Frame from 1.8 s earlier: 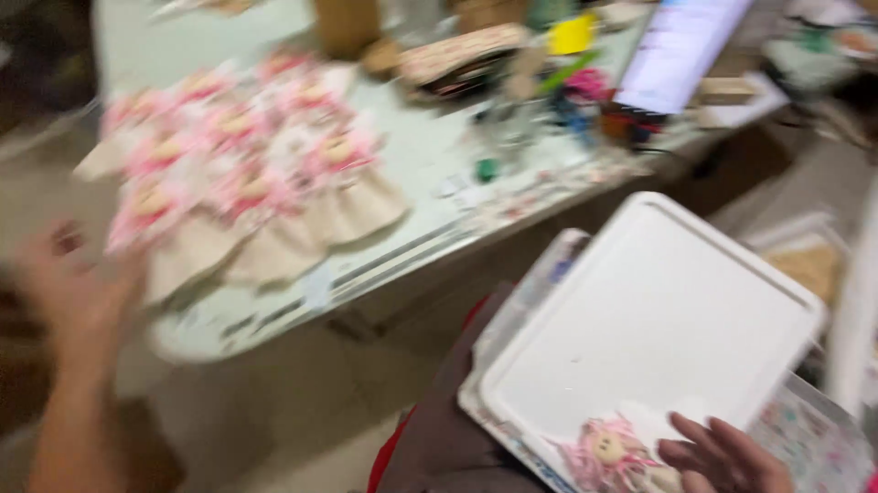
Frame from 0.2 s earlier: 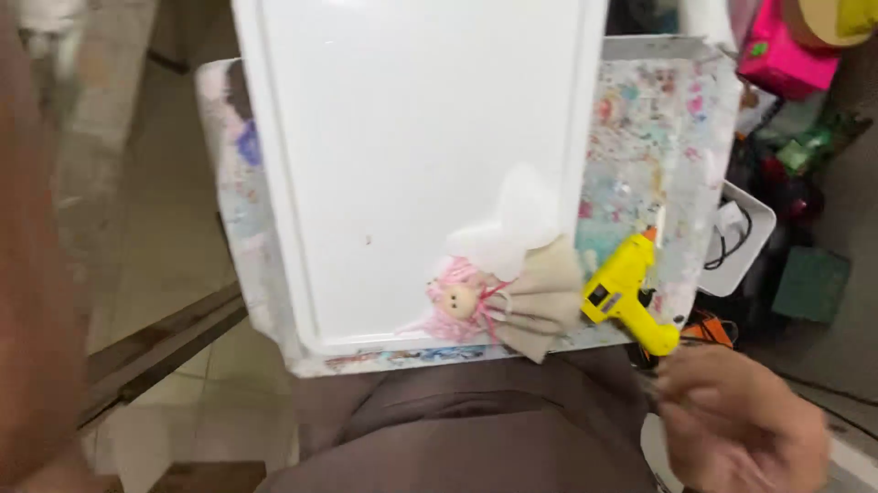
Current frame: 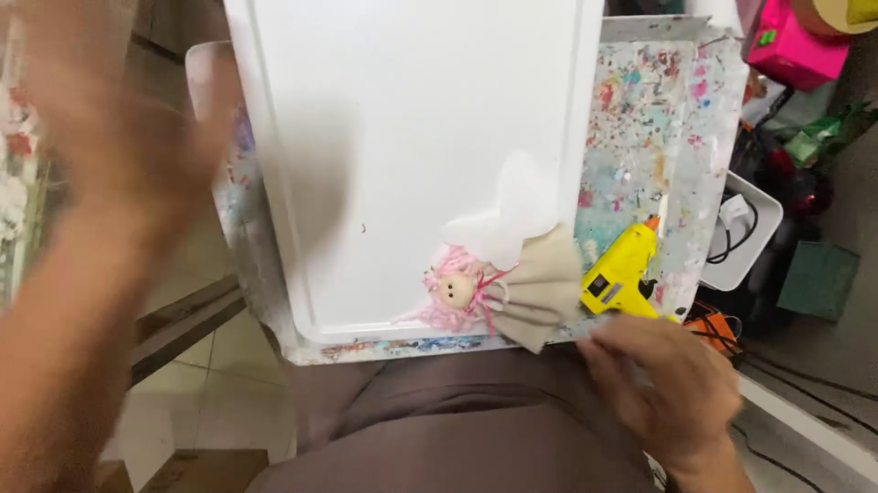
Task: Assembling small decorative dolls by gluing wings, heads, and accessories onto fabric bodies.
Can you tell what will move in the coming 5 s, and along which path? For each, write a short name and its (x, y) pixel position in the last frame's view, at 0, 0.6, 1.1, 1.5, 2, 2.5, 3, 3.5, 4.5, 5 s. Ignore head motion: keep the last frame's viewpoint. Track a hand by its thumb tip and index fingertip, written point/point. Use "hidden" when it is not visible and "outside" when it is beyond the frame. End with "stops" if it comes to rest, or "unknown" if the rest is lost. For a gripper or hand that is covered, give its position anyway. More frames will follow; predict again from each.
pink-haired doll with beige dress: (505, 290) (505, 290) (505, 290) (505, 290) (505, 290) (487, 286) (487, 310) (480, 300) (493, 299) (527, 265)
white wing cutout: (508, 219) (508, 219) (508, 219) (500, 217) (507, 284) (291, 409) (384, 489) hidden hidden (356, 435)
right hand: (589, 338)/(603, 330) (514, 241)/(506, 226) (532, 250)/(541, 198) (488, 268)/(515, 210) (535, 282)/(535, 266) (509, 308)/(492, 253) (508, 315)/(516, 316) (507, 429)/(493, 415) (519, 360)/(515, 287) (514, 335)/(527, 278)

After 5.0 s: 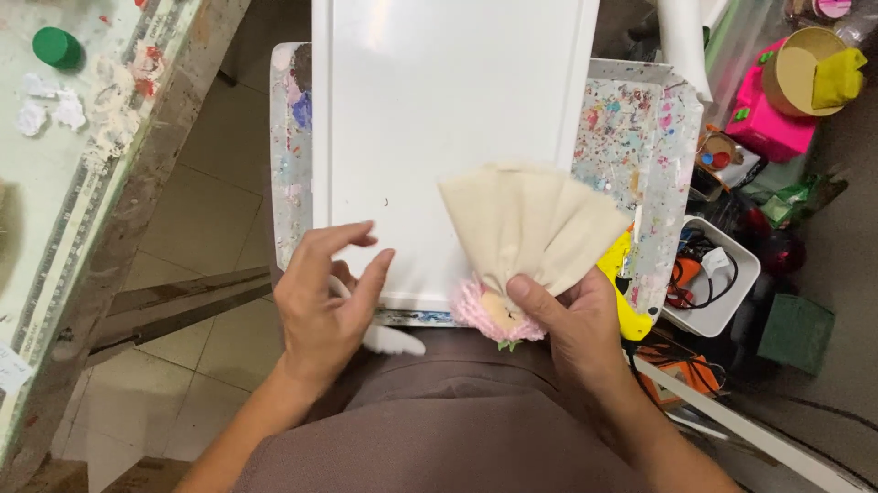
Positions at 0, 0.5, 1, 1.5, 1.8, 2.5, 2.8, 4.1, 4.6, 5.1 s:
pink-haired doll with beige dress: (521, 249) (483, 263) (497, 294) (500, 332) (507, 300) (457, 250) (497, 269) (465, 257) (431, 241) (428, 239)
white wing cutout: (376, 333) (389, 398) (382, 409) (382, 414) (380, 403) (377, 384) (396, 399) (424, 378) (429, 373) (429, 373)
yellow hot glue gun: (620, 277) (620, 277) (620, 277) (620, 277) (620, 277) (639, 285) (638, 289) (615, 279) (576, 362) (566, 353)
left hand: (392, 261)/(374, 239) (458, 313)/(463, 294) (457, 338)/(463, 275) (463, 353)/(458, 301) (453, 335)/(461, 323) (443, 312)/(447, 302) (479, 333)/(480, 316) (498, 285)/(490, 287) (470, 276)/(462, 273) (470, 276)/(457, 276)
right hand: (507, 286)/(520, 248) (495, 296)/(507, 248) (492, 316)/(522, 236) (480, 287)/(482, 282) (539, 249)/(553, 243) (614, 314)/(648, 295) (570, 317)/(594, 273) (532, 309)/(577, 283) (553, 386)/(551, 362) (540, 370)/(549, 355)

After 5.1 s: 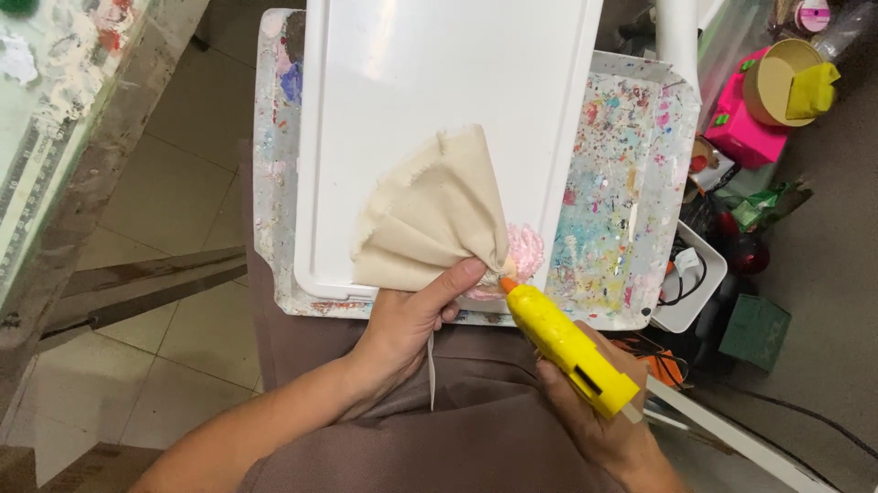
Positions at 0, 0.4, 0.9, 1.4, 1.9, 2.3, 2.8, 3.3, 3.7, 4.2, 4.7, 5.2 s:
yellow hot glue gun: (569, 348) (567, 348) (567, 348) (577, 344) (656, 336) (636, 339) (618, 317) (589, 347) (587, 350) (576, 359) (569, 368) (526, 362)
left hand: (476, 266)/(462, 266) (476, 268)/(466, 265) (478, 268)/(461, 279) (471, 266)/(457, 278) (471, 264)/(457, 275) (471, 264)/(450, 286) (477, 280)/(465, 281) (479, 275)/(474, 250) (480, 271)/(464, 274) (475, 268)/(455, 285) (472, 262)/(458, 276) (473, 260)/(467, 261)
right hand: (542, 364)/(550, 350) (542, 365)/(554, 347) (540, 363)/(549, 355) (548, 362)/(555, 330) (607, 352)/(589, 349) (578, 355)/(590, 331) (584, 341)/(595, 316) (559, 365)/(566, 345) (558, 367)/(567, 342) (546, 366)/(557, 355) (543, 376)/(567, 375) (518, 369)/(555, 379)

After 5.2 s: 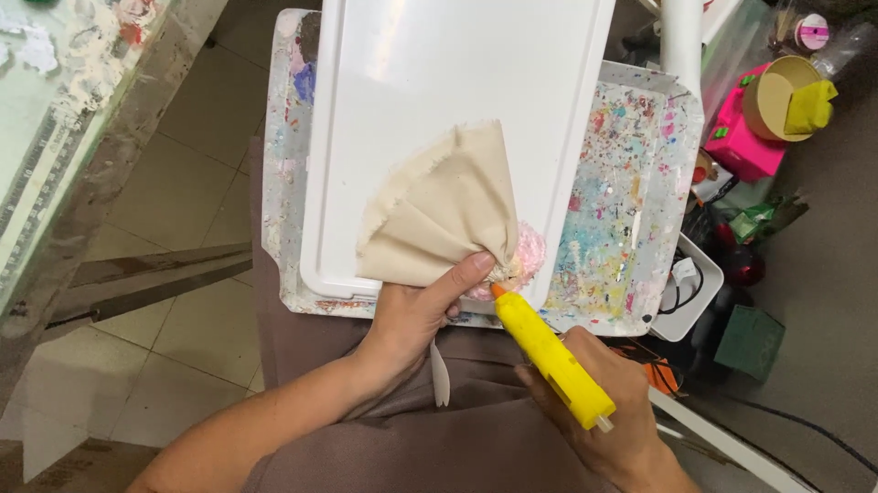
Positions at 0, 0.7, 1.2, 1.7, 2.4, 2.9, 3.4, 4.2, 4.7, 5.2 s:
pink-haired doll with beige dress: (453, 219) (449, 216) (445, 215) (442, 212) (398, 214) (363, 155) (329, 96) (308, 115) (324, 154) (346, 159)
white wing cutout: (439, 371) (437, 371) (435, 370) (434, 368) (402, 356) hidden hidden (443, 268) (628, 239) (510, 208)
yellow hot glue gun: (553, 356) (553, 356) (554, 354) (560, 351) (647, 248) (636, 223) (627, 198) stops
left hand: (483, 262)/(477, 264) (479, 261)/(466, 269) (478, 259)/(465, 268) (475, 258)/(460, 269) (432, 241)/(426, 235) unknown
right hand: (524, 371)/(560, 382) (524, 369)/(559, 378) (523, 370)/(552, 376) (526, 363)/(560, 376) (625, 290)/(670, 247) unknown

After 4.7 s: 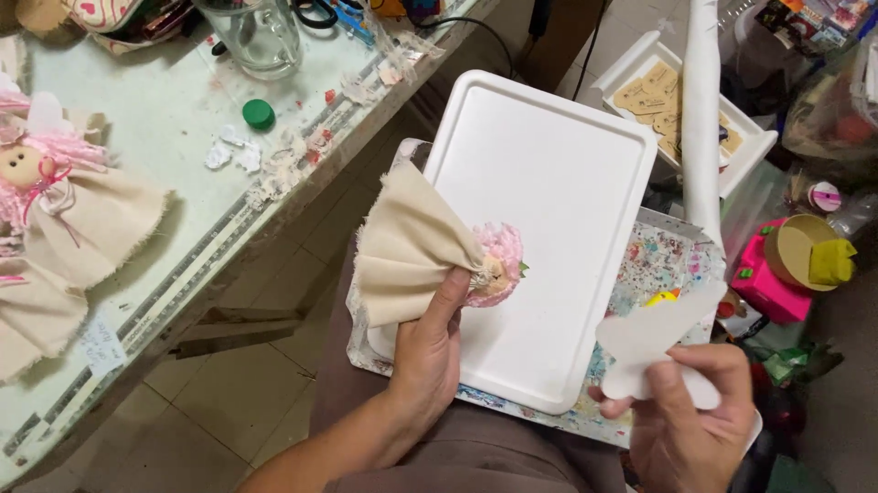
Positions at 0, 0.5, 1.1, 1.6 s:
pink-haired doll with beige dress: (428, 253) (444, 260) stops
white wing cutout: (656, 351) (561, 312) (535, 291) (531, 291)
left hand: (462, 277)/(442, 241) (480, 280)/(470, 251) (494, 286)/(486, 266) (491, 286)/(485, 272)
right hand: (662, 365)/(675, 363) (557, 331)/(564, 337) (533, 317)/(539, 328) (527, 314)/(538, 331)

